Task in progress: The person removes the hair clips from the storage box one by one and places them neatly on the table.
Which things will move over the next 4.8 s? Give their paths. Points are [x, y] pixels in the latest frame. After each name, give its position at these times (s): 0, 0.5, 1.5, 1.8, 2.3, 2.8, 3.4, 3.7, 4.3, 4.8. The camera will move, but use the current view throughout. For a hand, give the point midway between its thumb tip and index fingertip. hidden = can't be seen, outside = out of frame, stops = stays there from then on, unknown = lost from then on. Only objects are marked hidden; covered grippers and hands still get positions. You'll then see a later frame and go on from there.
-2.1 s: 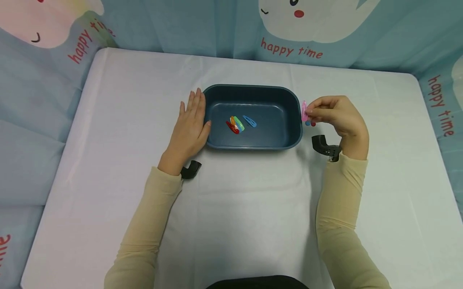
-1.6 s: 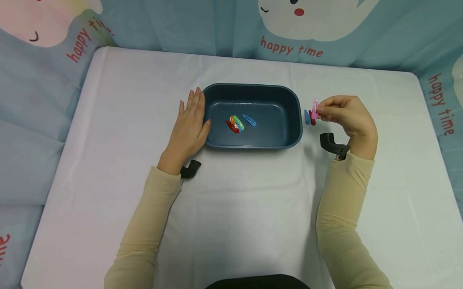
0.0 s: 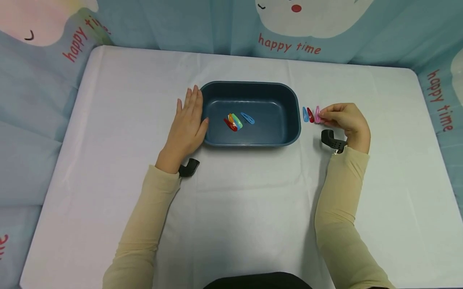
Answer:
right hand: [317, 113] [317, 113] [314, 113] [316, 112] [319, 112] [321, 108] [319, 106] [318, 106] [319, 104] [316, 101]

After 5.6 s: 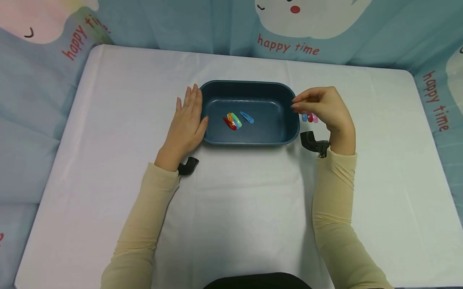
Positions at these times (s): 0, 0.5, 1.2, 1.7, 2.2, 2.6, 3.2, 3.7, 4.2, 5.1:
right hand: [290, 102] [277, 104] [253, 105] [247, 112] stops

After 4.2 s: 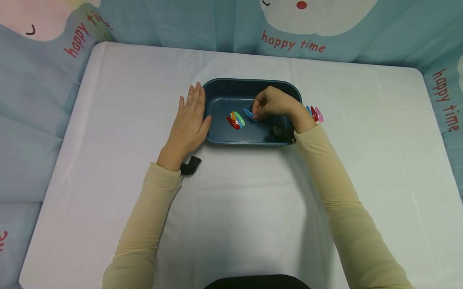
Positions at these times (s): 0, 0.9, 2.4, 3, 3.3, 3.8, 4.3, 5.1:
blue hair clip: [250, 114] [250, 111] [260, 104] [273, 104] [277, 103] [284, 102] [294, 99] [306, 98]
right hand: [251, 114] [250, 112] [261, 106] [273, 108] [278, 107] [285, 105] [294, 103] [306, 102]

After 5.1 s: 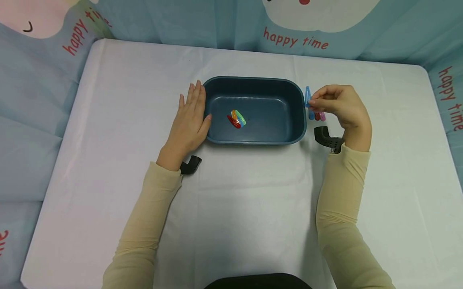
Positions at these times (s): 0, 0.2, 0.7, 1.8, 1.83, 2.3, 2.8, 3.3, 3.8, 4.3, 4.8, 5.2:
blue hair clip: [308, 97] [310, 97] [313, 99] [322, 102] [322, 102] [326, 105] [327, 110] [327, 113] stops
right hand: [308, 100] [309, 100] [312, 101] [323, 104] [323, 104] [326, 108] [329, 110] [328, 113] [327, 111] stops

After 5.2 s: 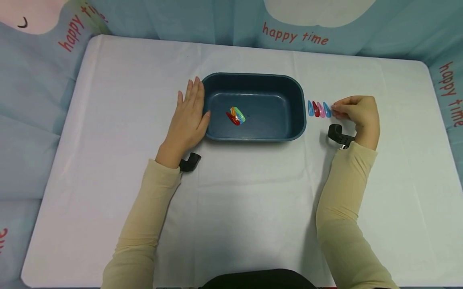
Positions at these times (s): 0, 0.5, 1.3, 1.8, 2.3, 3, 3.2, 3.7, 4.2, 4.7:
right hand: [329, 105] [329, 99] [311, 92] [277, 96] [254, 97] [238, 107] [237, 111] stops

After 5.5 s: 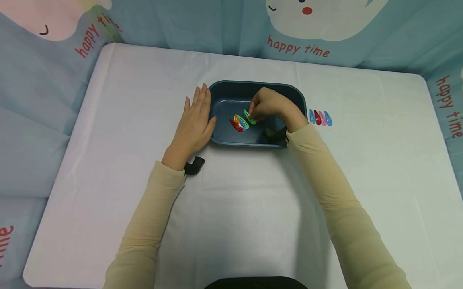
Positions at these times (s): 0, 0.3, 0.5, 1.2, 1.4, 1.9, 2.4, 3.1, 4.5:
green hair clip: [250, 117] [255, 113] [258, 111] [272, 109] [275, 109] [290, 106] [302, 109] [315, 114] [335, 117]
right hand: [246, 115] [252, 111] [255, 110] [269, 108] [273, 109] [288, 106] [302, 109] [316, 112] [334, 114]

